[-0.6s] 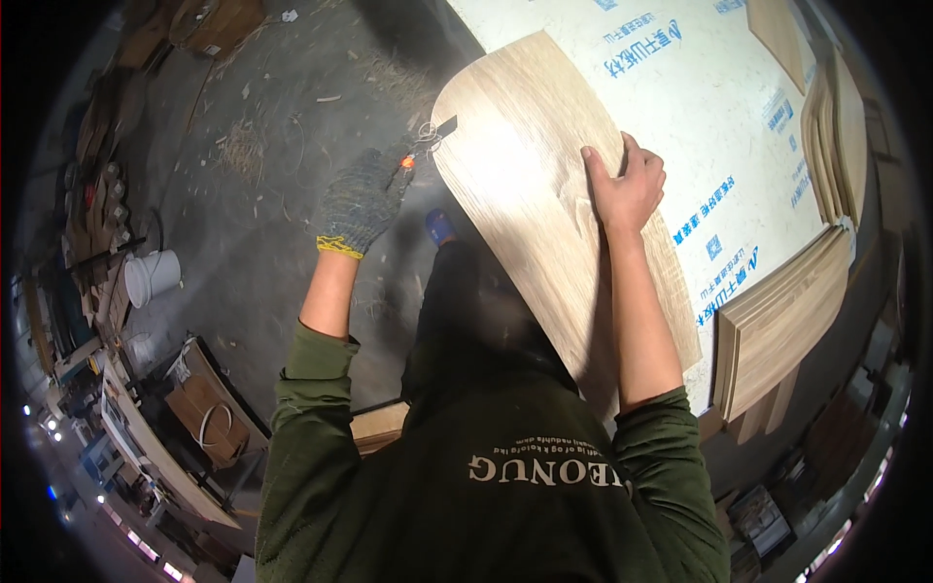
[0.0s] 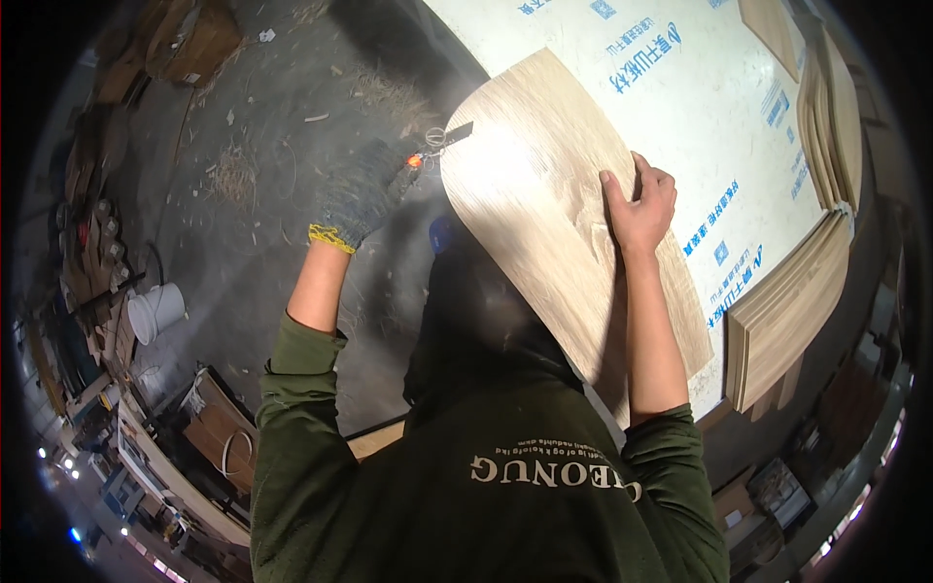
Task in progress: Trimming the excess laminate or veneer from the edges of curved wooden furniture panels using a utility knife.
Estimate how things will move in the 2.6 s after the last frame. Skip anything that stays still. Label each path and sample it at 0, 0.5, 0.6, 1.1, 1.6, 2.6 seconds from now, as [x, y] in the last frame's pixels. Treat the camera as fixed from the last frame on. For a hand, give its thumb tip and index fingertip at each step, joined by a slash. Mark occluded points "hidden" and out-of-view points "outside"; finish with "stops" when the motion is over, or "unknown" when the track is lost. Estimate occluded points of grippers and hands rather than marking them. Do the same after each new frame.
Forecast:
orange utility knife: [421, 156] [436, 131] [438, 124] [460, 102] [486, 81] [333, 72]
left hand: [410, 169]/[405, 146] [423, 136]/[430, 113] [426, 129]/[433, 107] [448, 104]/[455, 88] [472, 83]/[489, 65] [352, 113]/[349, 93]

